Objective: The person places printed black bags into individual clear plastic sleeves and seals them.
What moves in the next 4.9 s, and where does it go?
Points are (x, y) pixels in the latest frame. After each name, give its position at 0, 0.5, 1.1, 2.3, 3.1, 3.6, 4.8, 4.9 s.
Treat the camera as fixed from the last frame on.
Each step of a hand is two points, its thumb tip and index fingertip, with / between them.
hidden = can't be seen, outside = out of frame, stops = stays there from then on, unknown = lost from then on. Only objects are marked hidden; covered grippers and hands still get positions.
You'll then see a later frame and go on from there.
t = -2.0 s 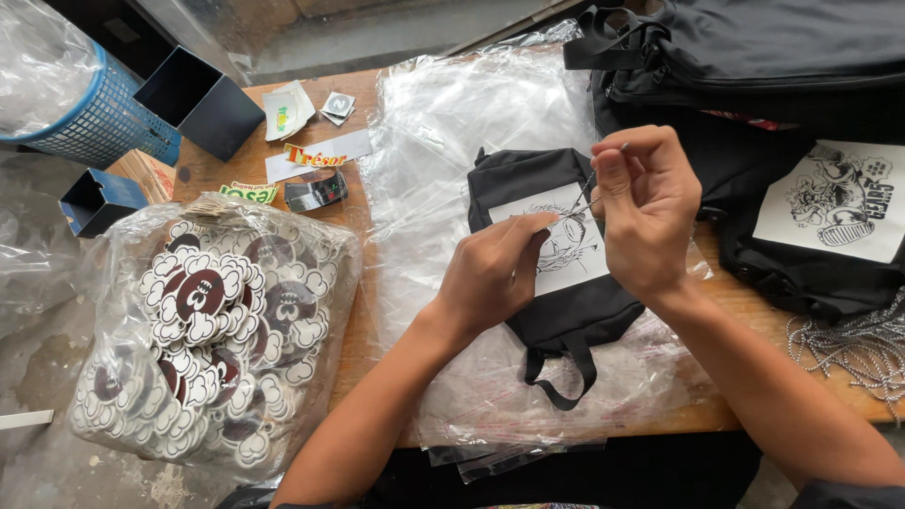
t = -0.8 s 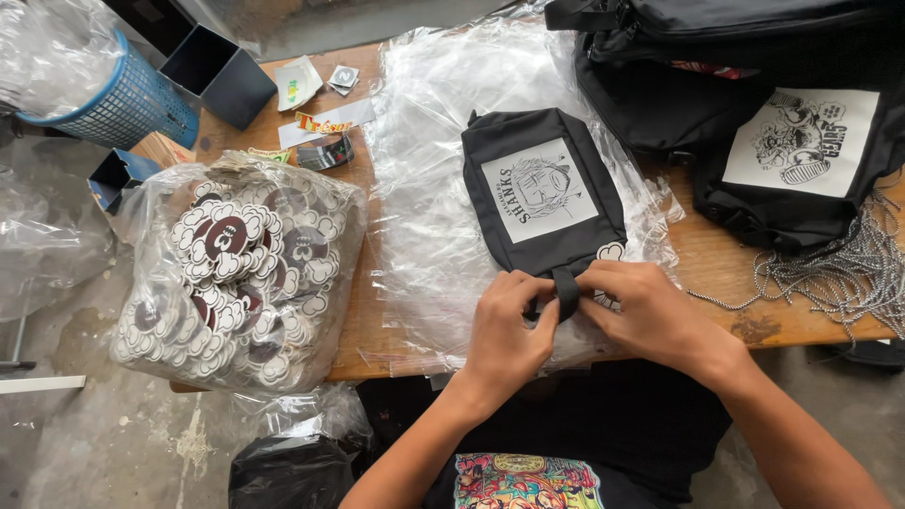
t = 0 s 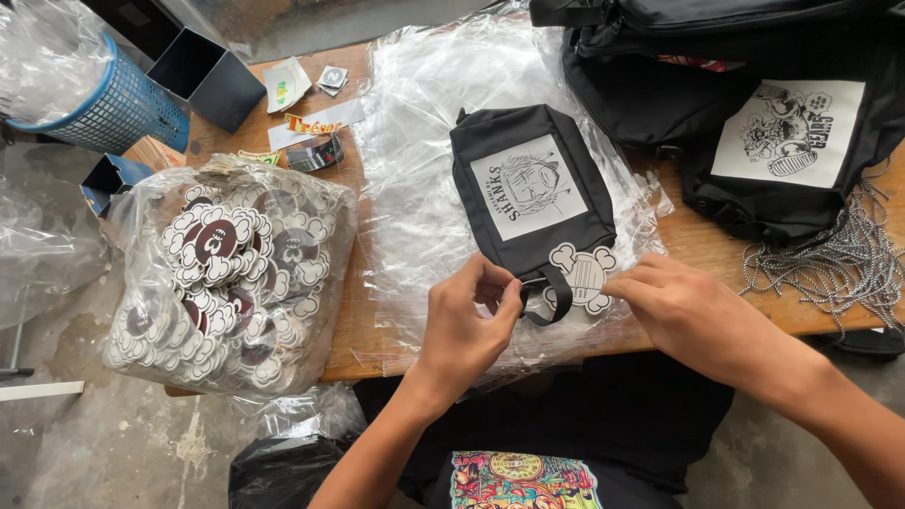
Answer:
skull and crossbones hang tag: (583, 279) (585, 285) (580, 291) (578, 305) stops
silver ball chain: (537, 281) (544, 292) (547, 297) (540, 265) (556, 251) stops
left hand: (518, 284)/(511, 291) (511, 304)/(511, 306) (539, 286)/(541, 299) (526, 265)/(535, 270) (548, 266)/(544, 257) (546, 264)/(544, 255) (554, 258)/(553, 255) (555, 261)/(554, 257)
right hand: (623, 301)/(604, 289) (625, 289)/(641, 273) (620, 340)/(600, 319) (550, 255)/(544, 245) (581, 251)/(571, 243) (578, 269)/(566, 246) (565, 266)/(559, 246) (568, 266)/(561, 250)

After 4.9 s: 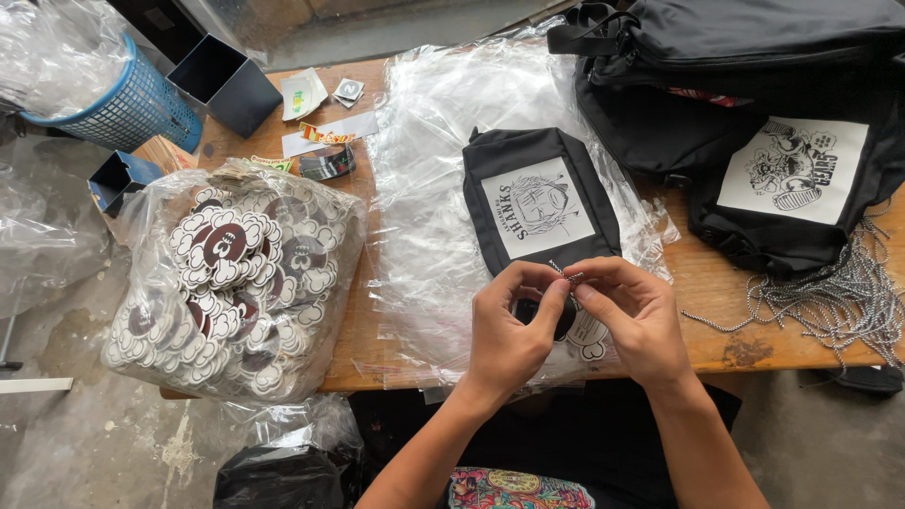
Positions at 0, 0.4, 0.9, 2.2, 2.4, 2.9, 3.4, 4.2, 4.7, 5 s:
skull and crossbones hang tag: (587, 332) (587, 332) (587, 332) (587, 332) (587, 332) (587, 332) (587, 332) (601, 309) (538, 244) (537, 247)
silver ball chain: (567, 274) (574, 294) hidden hidden (572, 289) (575, 293) (577, 296) (568, 330) (549, 286) (549, 285)
left hand: (566, 281)/(565, 277) (568, 287)/(570, 275) (567, 288)/(581, 278) (570, 294)/(574, 300) (568, 295)/(572, 302) (569, 301)/(570, 305) (568, 300)/(572, 306) (572, 340)/(554, 318) (552, 332)/(527, 313) (516, 263)/(462, 228)
right hand: (577, 287)/(571, 270) (584, 288)/(580, 291) (577, 278)/(567, 288) (574, 299)/(573, 290) (582, 291)/(580, 291) (580, 295)/(574, 295) (581, 295)/(585, 298) (623, 318)/(614, 280) (570, 227)/(554, 233) (559, 238)/(617, 203)

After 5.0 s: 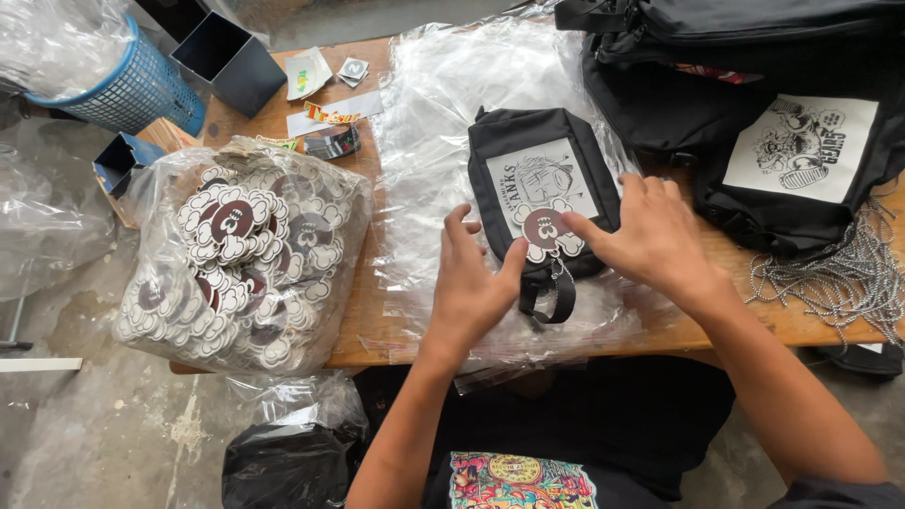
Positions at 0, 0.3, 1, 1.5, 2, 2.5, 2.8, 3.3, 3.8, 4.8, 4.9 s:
black pouch with Shanks print: (543, 189) (540, 194) (674, 253) (710, 338) (720, 336) (750, 352) (760, 352) (746, 341) (686, 336) (681, 290) (683, 293)
skull and crossbones hang tag: (544, 228) (544, 218) (690, 291) (733, 366) (746, 367) (779, 387) (791, 389) (789, 383) (716, 364) (688, 316) (690, 318)
silver ball chain: (557, 264) (567, 269) (742, 364) (797, 432) (808, 437) (846, 464) (857, 466) (851, 456) (787, 429) (739, 374) (743, 374)
clear plastic sleeve: (511, 188) (511, 188) (511, 188) (511, 188) (510, 192) (513, 194) (521, 183) (486, 164) (509, 210) stops
left hand: (524, 242)/(471, 207) (530, 209)/(498, 201) (518, 249)/(513, 271) (517, 307)/(499, 280) (524, 228)/(513, 235) (540, 251)/(524, 233) (501, 182)/(511, 196) (469, 238)/(477, 229) (486, 211)/(555, 297) (516, 267)/(529, 348) (519, 304)/(489, 328)
right hand: (567, 219)/(625, 184) (559, 205)/(621, 178) (717, 290)/(747, 222) (768, 365)/(770, 325) (779, 364)/(782, 321) (818, 382)/(837, 319) (824, 382)/(810, 325) (813, 370)/(783, 309) (748, 358)/(743, 309) (722, 311)/(744, 276) (725, 316)/(747, 278)

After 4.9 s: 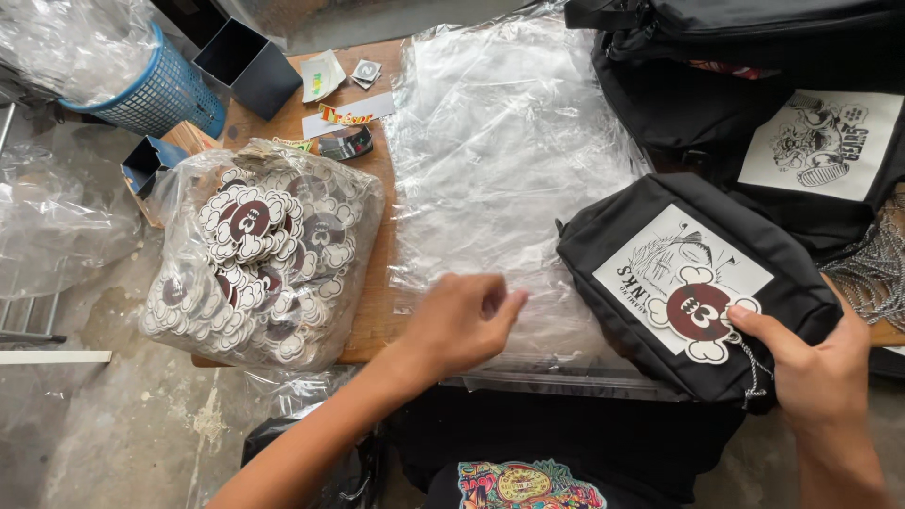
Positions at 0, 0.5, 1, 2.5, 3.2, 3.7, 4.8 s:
black pouch with Shanks print: (693, 286) (707, 283) (655, 306) (557, 136) (542, 102) (505, 100) (475, 104)
skull and crossbones hang tag: (700, 311) (718, 308) (691, 324) (537, 151) (536, 120) (499, 137) (476, 134)
silver ball chain: (754, 368) (777, 369) (773, 382) hidden hidden hidden hidden
clear plastic sleeve: (516, 209) (521, 213) (528, 206) (543, 220) (535, 219) (535, 219) (525, 224)
left hand: (526, 297)/(497, 320) (497, 259)/(491, 260) (513, 209)/(501, 218) (472, 245)/(470, 225) (460, 255)/(470, 240) (482, 266)/(482, 247) (512, 278)/(513, 245)
right hand: (735, 309)/(759, 271) (753, 305)/(767, 265) (721, 317)/(717, 291) (579, 182)/(586, 171) (561, 160)/(587, 156) (578, 174)/(576, 158) (562, 152)/(556, 137)

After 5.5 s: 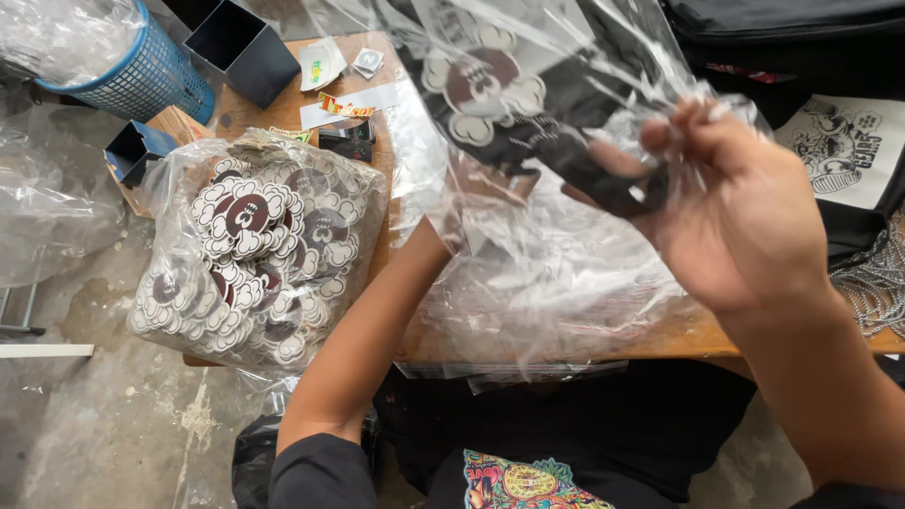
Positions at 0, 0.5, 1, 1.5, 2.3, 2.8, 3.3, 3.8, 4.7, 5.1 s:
black pouch with Shanks print: (512, 42) (566, 164) (569, 176) (563, 156) stops
skull and crossbones hang tag: (481, 81) (537, 198) (538, 204) (538, 189) hidden hidden hidden (545, 196) stops
clear plastic sleeve: (566, 127) (537, 203) (533, 206) (531, 204) (530, 197) (530, 197) (530, 197) (530, 197) (544, 210) (545, 208)
orange Trésor sticker: (346, 107) (346, 107) (346, 107) (346, 107) (346, 107) (335, 100) (323, 91) (534, 223) (600, 331) (597, 173)
left hand: (453, 142)/(485, 122) (476, 250)/(475, 204) (471, 309)/(486, 248) (436, 311)/(460, 259) (334, 160)/(337, 156) (312, 92)/(316, 93) (302, 100)/(297, 93) (488, 200)/(505, 230) (553, 266)/(555, 265) (581, 246)/(594, 240)
right hand: (697, 122)/(683, 119) (633, 272)/(620, 249) (569, 361)/(581, 305) (495, 327)/(526, 237) (407, 173)/(421, 169) (364, 102)/(360, 90) (336, 91)/(341, 90) (566, 227)/(565, 232) (621, 374)/(619, 360) (580, 236)/(579, 224)

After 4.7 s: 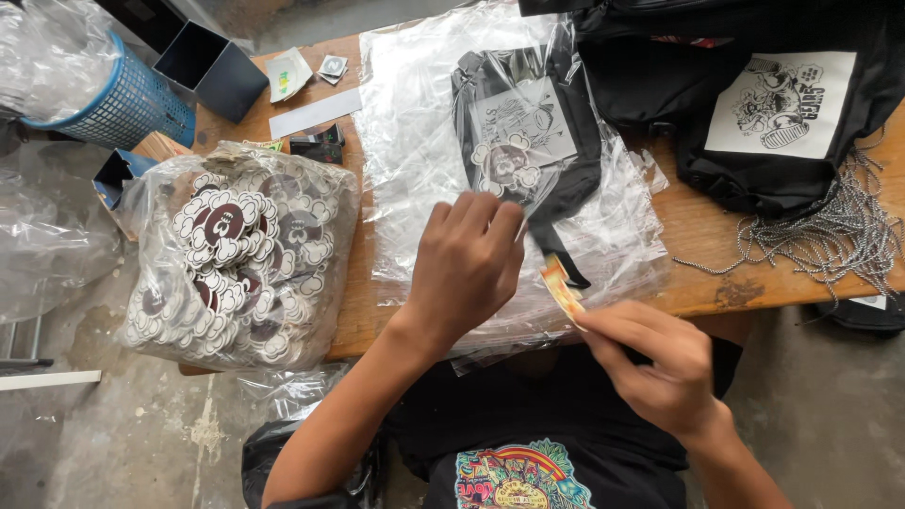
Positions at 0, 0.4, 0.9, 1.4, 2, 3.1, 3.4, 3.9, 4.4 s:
clear plastic sleeve: (506, 184) (507, 182) (508, 185) (502, 180) (500, 178) (501, 183) (499, 184) (502, 179) (495, 161)
orange Trésor sticker: (563, 291) (549, 141) (553, 138) (542, 128) (533, 133) (531, 150) stops
left hand: (510, 233)/(510, 230) (530, 208)/(541, 200) (468, 278)/(474, 248) (466, 275)/(467, 259) (452, 284)/(459, 261) (429, 347)/(475, 280) (439, 337)/(483, 293) (443, 328)/(475, 284) (421, 219)/(455, 220)
right hand: (583, 328)/(579, 315) (537, 203)/(536, 191) (531, 250)/(561, 171) (496, 194)/(543, 153) (501, 232)/(550, 173) (670, 290)/(631, 239) (650, 268)/(598, 246) (630, 279)/(587, 247) (635, 179)/(602, 197)

